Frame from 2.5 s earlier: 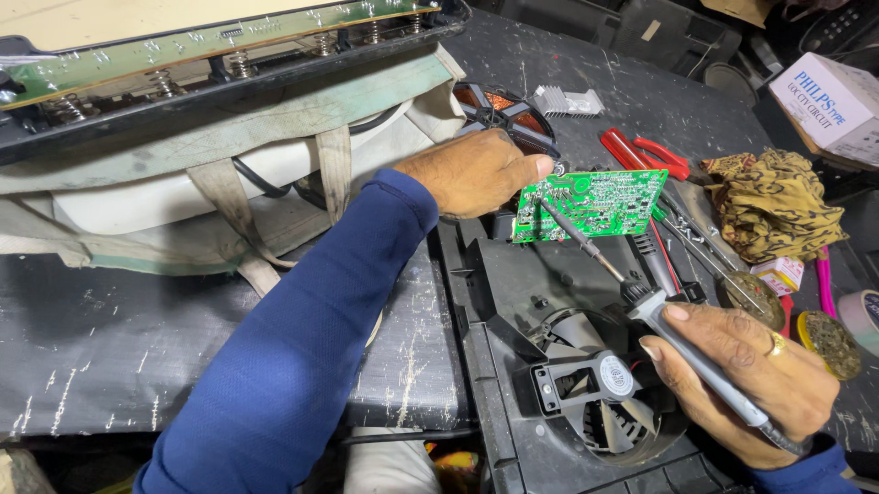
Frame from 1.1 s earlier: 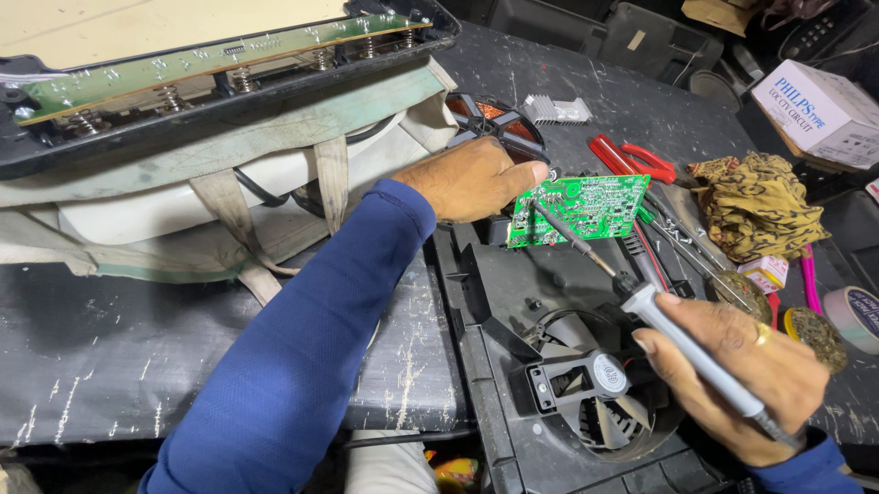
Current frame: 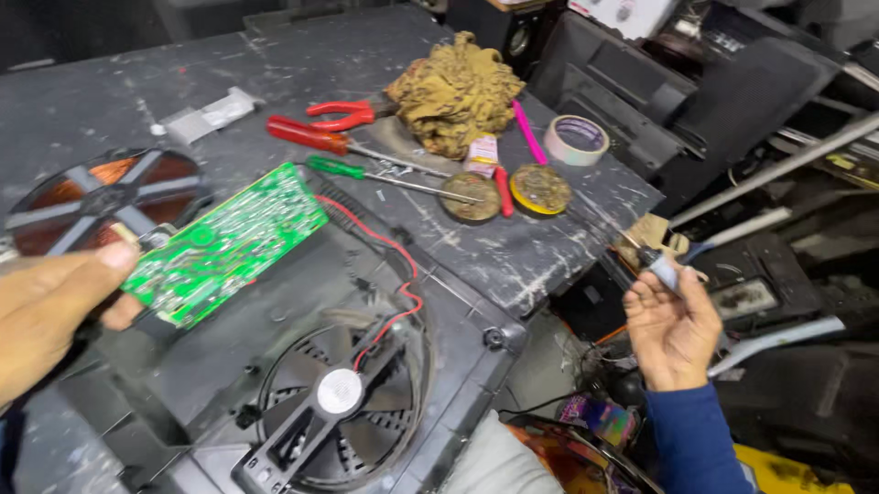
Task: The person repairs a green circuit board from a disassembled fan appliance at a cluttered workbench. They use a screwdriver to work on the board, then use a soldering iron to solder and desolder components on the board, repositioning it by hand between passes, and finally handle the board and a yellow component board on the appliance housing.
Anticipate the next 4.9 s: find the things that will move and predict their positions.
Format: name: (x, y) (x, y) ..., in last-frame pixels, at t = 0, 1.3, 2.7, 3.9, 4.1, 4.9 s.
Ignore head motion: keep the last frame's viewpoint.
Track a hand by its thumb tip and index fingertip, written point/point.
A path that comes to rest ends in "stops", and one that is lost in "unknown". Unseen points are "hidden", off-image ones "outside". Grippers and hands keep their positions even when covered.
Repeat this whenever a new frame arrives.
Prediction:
green circuit board: (228, 244) (242, 232) (245, 229) (241, 223) stops
grey soldering iron: (657, 263) (399, 219) (373, 227) (311, 334) (310, 334) (305, 320)
left hand: (119, 258)/(138, 302) (172, 236)/(157, 288) (180, 245)/(184, 252) (172, 225)/(164, 272) (172, 222)/(159, 275) (162, 210)/(144, 282)
right hand: (696, 275)/(675, 271) (423, 226)/(415, 212) (399, 249)/(387, 211) (334, 341)/(309, 339) (334, 349)/(304, 348) (333, 334)/(298, 331)

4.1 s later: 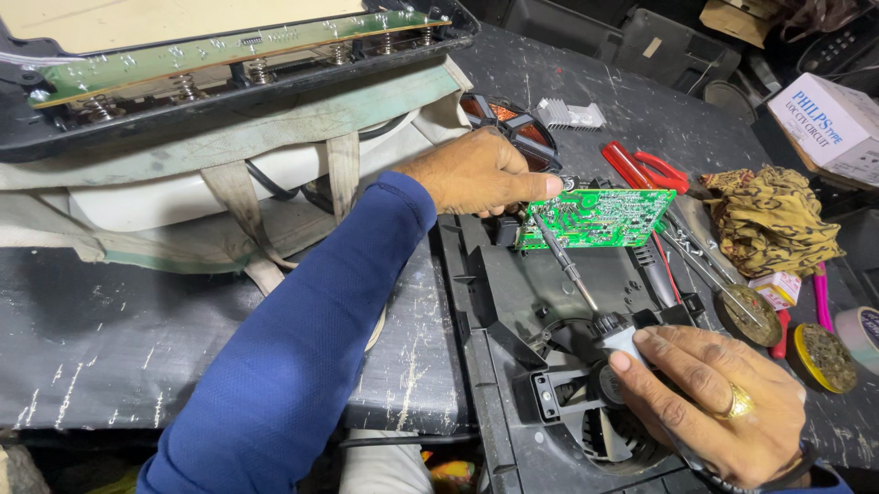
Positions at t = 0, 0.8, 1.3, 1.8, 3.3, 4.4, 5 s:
grey soldering iron: (621, 340) (621, 327) (611, 329) (615, 326) (613, 330) (645, 324) (634, 320)
left hand: (558, 187)/(502, 212) (556, 175)/(490, 209) (549, 171)/(521, 198) (548, 174)/(505, 205) stops
right hand: (620, 364)/(623, 349) (623, 351)/(626, 332) (630, 365)/(606, 334) (637, 360)/(619, 334) (617, 352)/(606, 345) (634, 358)/(644, 329) (630, 355)/(639, 323)

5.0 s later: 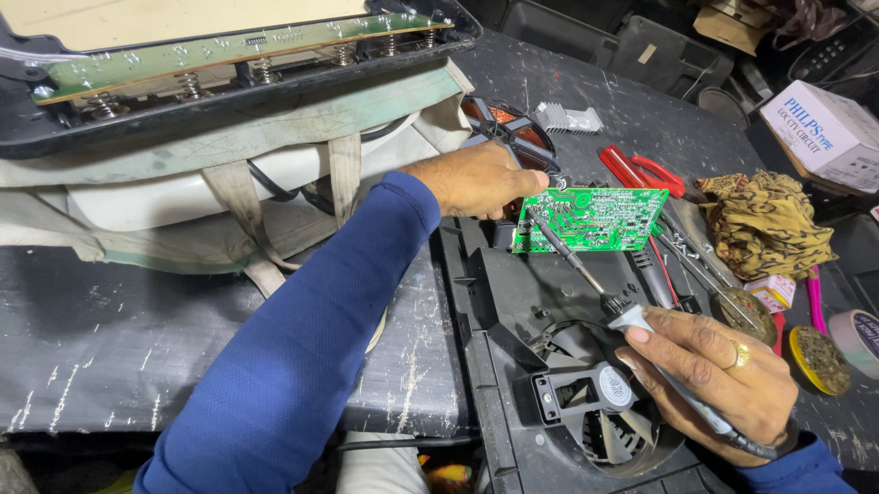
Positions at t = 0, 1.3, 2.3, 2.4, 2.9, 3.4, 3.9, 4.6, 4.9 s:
green circuit board: (591, 220) (588, 219) (585, 217) (585, 217) (588, 220) (586, 225) (597, 240) stops
grey soldering iron: (632, 321) (637, 308) (661, 281) (642, 292) (629, 311) (639, 325) (723, 266) (718, 254) (720, 246)
left hand: (546, 176)/(503, 209) (542, 177)/(496, 211) (536, 172)/(492, 211) (536, 172)/(494, 211) (544, 181)/(530, 193) (525, 198)/(526, 201) (537, 225)/(542, 217) stops
right hand: (628, 356)/(637, 324) (633, 345)/(654, 311) (662, 318)/(669, 277) (645, 329)/(650, 293) (621, 349)/(638, 315) (649, 363)/(676, 322) (794, 249)/(772, 281) (766, 247)/(757, 255) (766, 235)/(757, 247)

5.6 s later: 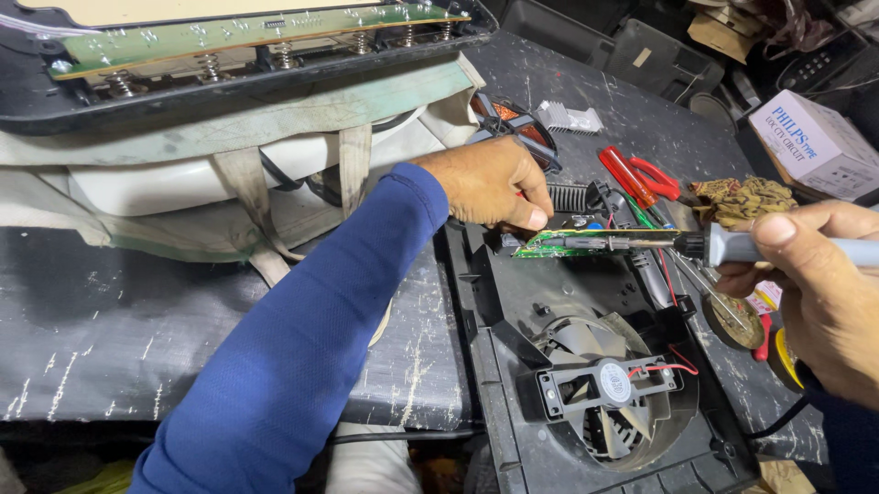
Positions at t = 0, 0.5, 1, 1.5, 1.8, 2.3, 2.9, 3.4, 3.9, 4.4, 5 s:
green circuit board: (597, 240) (598, 241) (598, 239) (599, 234) (599, 233) (599, 235) (598, 238) (585, 239) (579, 243) stops
grey soldering iron: (720, 246) (723, 243) (713, 267) (676, 327) (672, 333) (655, 355) (680, 360) (639, 198) (625, 199) stops
left hand: (538, 223)/(542, 218) (541, 225)/(545, 215) (544, 216)/(553, 205) (552, 216)/(539, 216) (548, 216)/(535, 219) (553, 218)/(532, 215) (544, 221)/(527, 223) (576, 220)/(553, 214) (569, 211)/(544, 212) (569, 213)/(539, 224) (561, 224)/(531, 217)
right hand: (777, 225)/(760, 253) (769, 226)/(752, 244) (743, 287)/(734, 255) (687, 357)/(696, 320) (689, 372)/(699, 334) (664, 389)/(683, 354) (682, 384)/(714, 342) (607, 225)/(627, 191) (596, 229)/(619, 197) stops

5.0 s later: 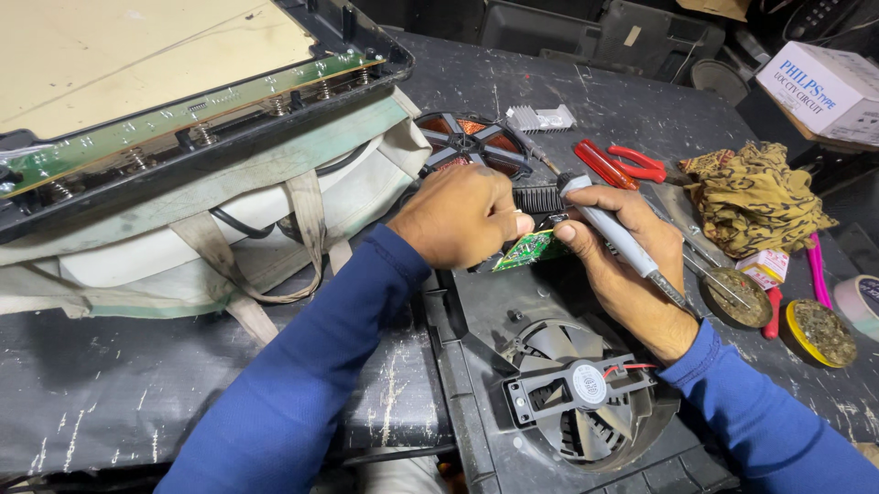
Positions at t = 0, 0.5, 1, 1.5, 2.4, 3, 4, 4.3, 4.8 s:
green circuit board: (543, 246) (548, 247) (557, 226) (559, 226) (557, 223) (557, 221) (564, 237) (544, 235) (541, 242)
grey soldering iron: (585, 198) (593, 197) (664, 329) (617, 339) (596, 348) (587, 348) (652, 170) (577, 179) (577, 185)
left hand: (528, 227)/(500, 224) (535, 227)/(507, 230) (504, 214)/(489, 225) (504, 206)/(489, 228) (502, 209)/(494, 226) (502, 195)/(496, 207) (513, 224)/(514, 217) (523, 214)/(539, 193) (529, 222)/(548, 207)
right hand: (559, 230)/(577, 195) (569, 230)/(592, 191) (673, 347)/(694, 307) (622, 367)/(623, 336) (596, 365)/(593, 349) (614, 398)/(583, 359) (613, 225)/(623, 185) (553, 217)/(568, 192) (550, 228)/(572, 190)

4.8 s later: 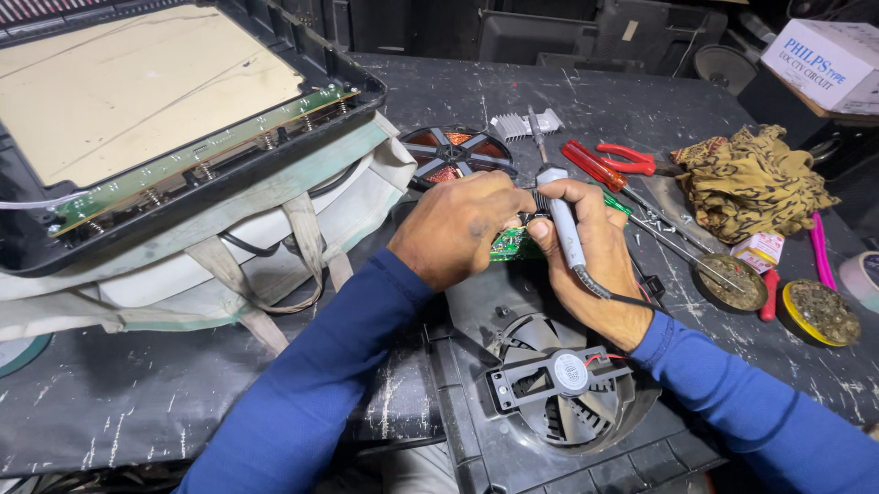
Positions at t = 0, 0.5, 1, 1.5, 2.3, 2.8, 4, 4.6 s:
green circuit board: (521, 242) (510, 246) (509, 253) (513, 254) (545, 252) stops
grey soldering iron: (554, 185) (545, 189) (545, 198) (550, 203) outside hidden hidden outside
small black transistor: hidden hidden hidden hidden hidden hidden (644, 463) (696, 386)
left hand: (508, 224)/(525, 209) (486, 226)/(484, 216) (500, 230)/(478, 242) (431, 163)/(417, 183) (451, 189)/(449, 209) (414, 200)/(414, 218) outside (595, 456)/(625, 408)
right hand: (533, 228)/(550, 191) (524, 228)/(546, 190) (521, 236)/(543, 195) (526, 241)/(546, 202) (810, 282)/(837, 247) unknown

